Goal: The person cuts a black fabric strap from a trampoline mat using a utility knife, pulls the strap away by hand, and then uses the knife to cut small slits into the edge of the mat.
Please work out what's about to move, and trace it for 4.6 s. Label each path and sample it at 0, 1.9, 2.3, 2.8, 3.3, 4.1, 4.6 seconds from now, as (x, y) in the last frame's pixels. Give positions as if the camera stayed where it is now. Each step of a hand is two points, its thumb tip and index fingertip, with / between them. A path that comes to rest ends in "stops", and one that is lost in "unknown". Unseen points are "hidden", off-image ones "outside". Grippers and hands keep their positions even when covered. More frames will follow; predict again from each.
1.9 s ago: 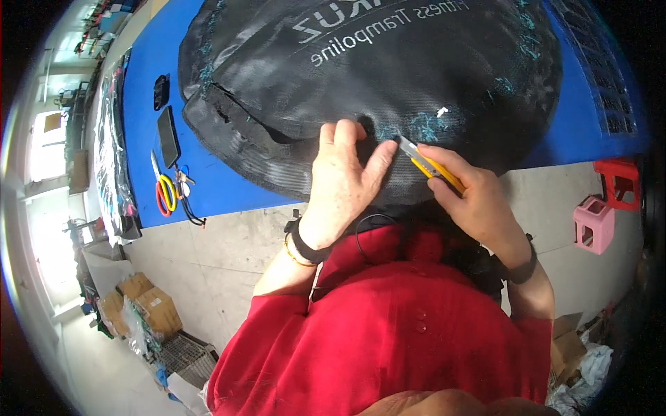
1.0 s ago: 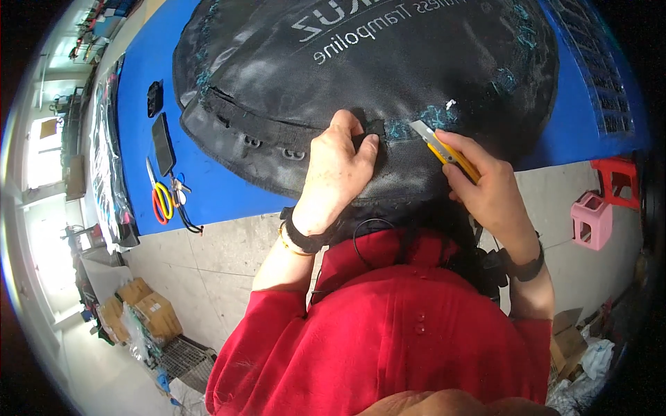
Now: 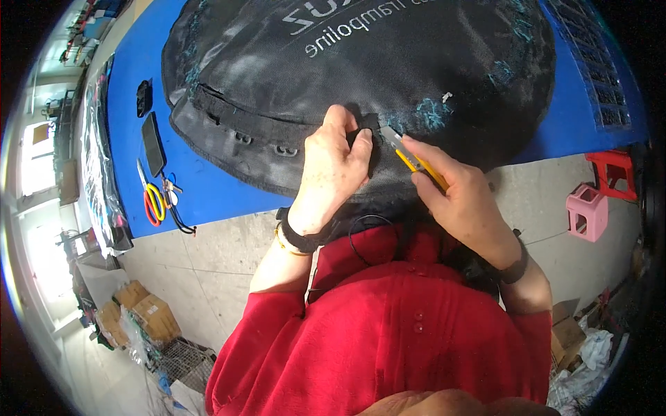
left hand: (366, 130)/(352, 133) (360, 125)/(347, 125) (357, 126)/(344, 125) (356, 131)/(345, 129) stops

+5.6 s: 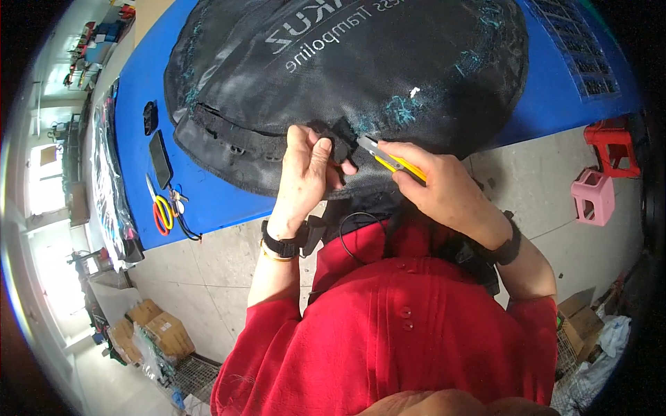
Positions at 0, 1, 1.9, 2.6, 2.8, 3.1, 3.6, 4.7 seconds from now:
yellow utility knife: (393, 161) (424, 76) (440, 78) stops
long black fabric strap: (262, 142) (268, 136) (285, 139) (278, 142) (280, 141) (282, 139) (285, 139) (266, 131)
small black fabric piece: hidden (388, 105) (412, 109) (398, 127) (405, 128) (403, 126) (406, 132) (553, 218)
left hand: (324, 136)/(315, 141) (367, 101)/(366, 95) (403, 133)/(397, 115) (377, 111)/(387, 122) (384, 112)/(390, 118) (382, 113)/(384, 116) (374, 113)/(379, 121) (346, 147)/(333, 133)
right hand: (398, 174)/(384, 145) (433, 87)/(435, 76) (427, 123)/(430, 122) (427, 131)/(421, 128) (423, 127)/(418, 113) (416, 136)/(409, 112) (424, 135)/(412, 110) (552, 229)/(555, 211)

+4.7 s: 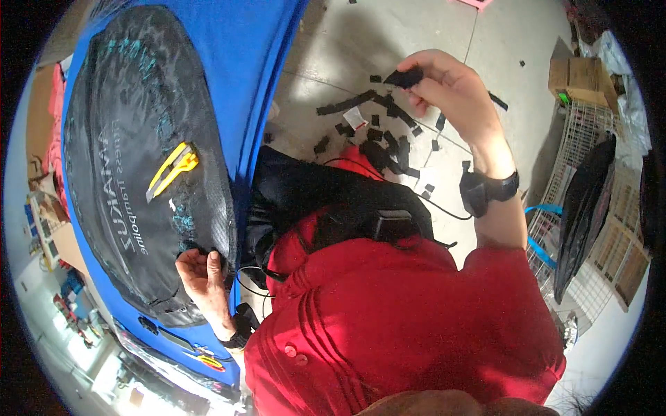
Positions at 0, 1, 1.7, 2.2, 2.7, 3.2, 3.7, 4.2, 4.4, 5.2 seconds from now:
small black fabric piece: (404, 78) (422, 128) (422, 129) hidden hidden hidden hidden hidden hidden hidden
left hand: (209, 253)/(198, 252) (204, 253)/(192, 253) (210, 250)/(197, 254) (220, 267)/(212, 271) (230, 317)/(231, 319) (275, 332)/(277, 331) (327, 281)/(335, 279) (326, 272)/(332, 270) (325, 272)/(332, 269) (319, 270)/(324, 269)
right hand: (416, 88)/(397, 70) (422, 125)/(426, 127) (429, 125)/(430, 111) (405, 83)/(399, 70) (308, 41)/(289, 22) (279, 27)/(269, 8) (243, 18)/outside (233, 16)/outside (230, 23)/(240, 1) (234, 20)/outside

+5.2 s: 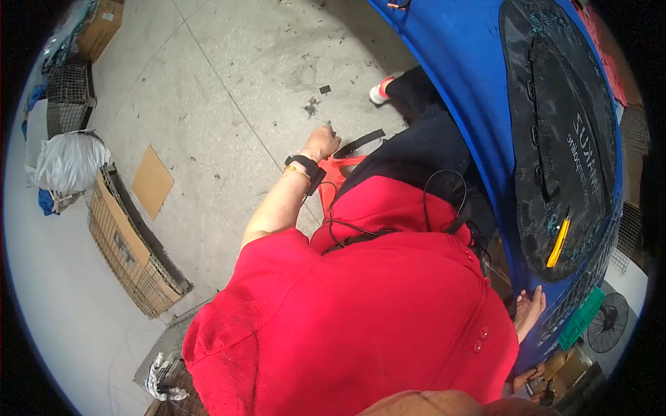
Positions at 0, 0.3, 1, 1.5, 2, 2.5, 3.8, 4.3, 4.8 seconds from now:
left hand: (338, 137)/(330, 138) (343, 138)/(335, 137) (340, 122)/(332, 127) (367, 65)/(360, 67) (504, 105)/(505, 88) (501, 127)/(512, 96) (494, 121)/(506, 94) (499, 127)/(511, 99) (502, 130)/(530, 118)

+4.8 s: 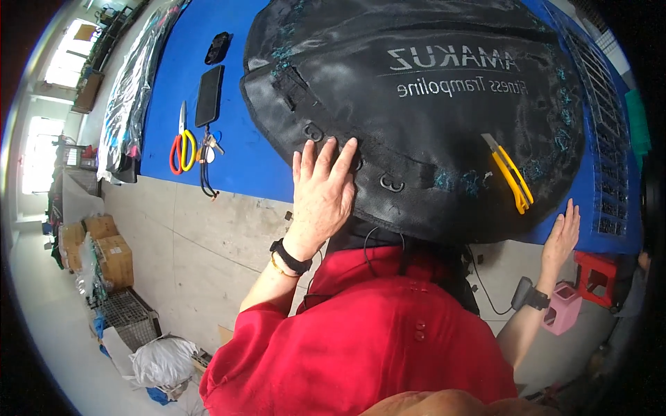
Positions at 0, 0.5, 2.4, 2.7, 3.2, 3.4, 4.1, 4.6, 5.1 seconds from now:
yellow utility knife: (511, 174) (511, 174) (511, 174) (511, 174) (511, 174) (508, 171) (576, 192) stops
long black fabric strap: (359, 146) (359, 146) (367, 153) (359, 173) (344, 191) (404, 216) (506, 174) (497, 150) (503, 177)
left hand: (344, 178)/(348, 141) (316, 173)/(305, 146) (376, 169)/(386, 141) (311, 182)/(302, 168) (265, 233)/(238, 226) (374, 284)/(335, 251) (575, 182)/(564, 184) (552, 133)/(548, 136) (502, 171)/(505, 139)
right hand: (561, 216)/(571, 200) (561, 215)/(571, 200) (557, 215)/(568, 199) (557, 212)/(566, 196) (523, 202)/(542, 177) (503, 189)/(518, 167) (564, 198)/(564, 194) stops

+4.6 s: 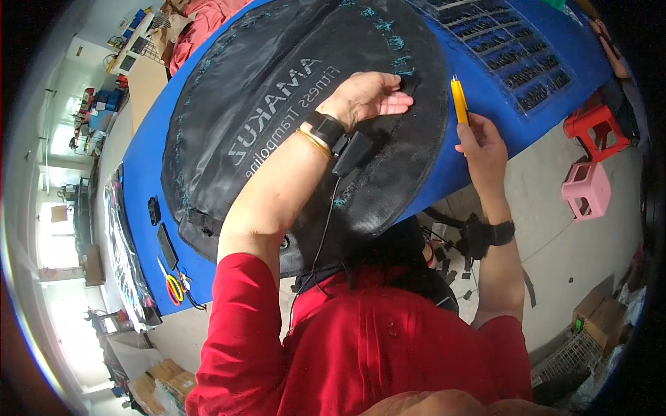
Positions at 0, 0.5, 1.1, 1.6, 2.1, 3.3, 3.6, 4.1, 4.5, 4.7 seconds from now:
yellow utility knife: (459, 105) (465, 106) (409, 72) (414, 69) (410, 70) (414, 70) (408, 73) (411, 70) (421, 69) (422, 70)
long black fabric strap: (373, 138) (370, 168) stops
left hand: (398, 78)/(400, 84) (329, 182)/(318, 152) (319, 251)/(294, 222) (328, 253)/(303, 224) (332, 247)/(313, 217) (320, 263)/(304, 240) (325, 259)/(303, 229) (325, 259)/(303, 228) (331, 255)/(307, 226) (333, 256)/(308, 227)
right hand: (461, 123)/(462, 116) (464, 122)/(467, 115) (415, 89)/(419, 78) (423, 83)/(425, 73) (417, 85)/(421, 76) (421, 84)/(424, 73) (415, 89)/(419, 75) (416, 88)/(422, 78) (423, 84)/(426, 75) (424, 84)/(426, 75)

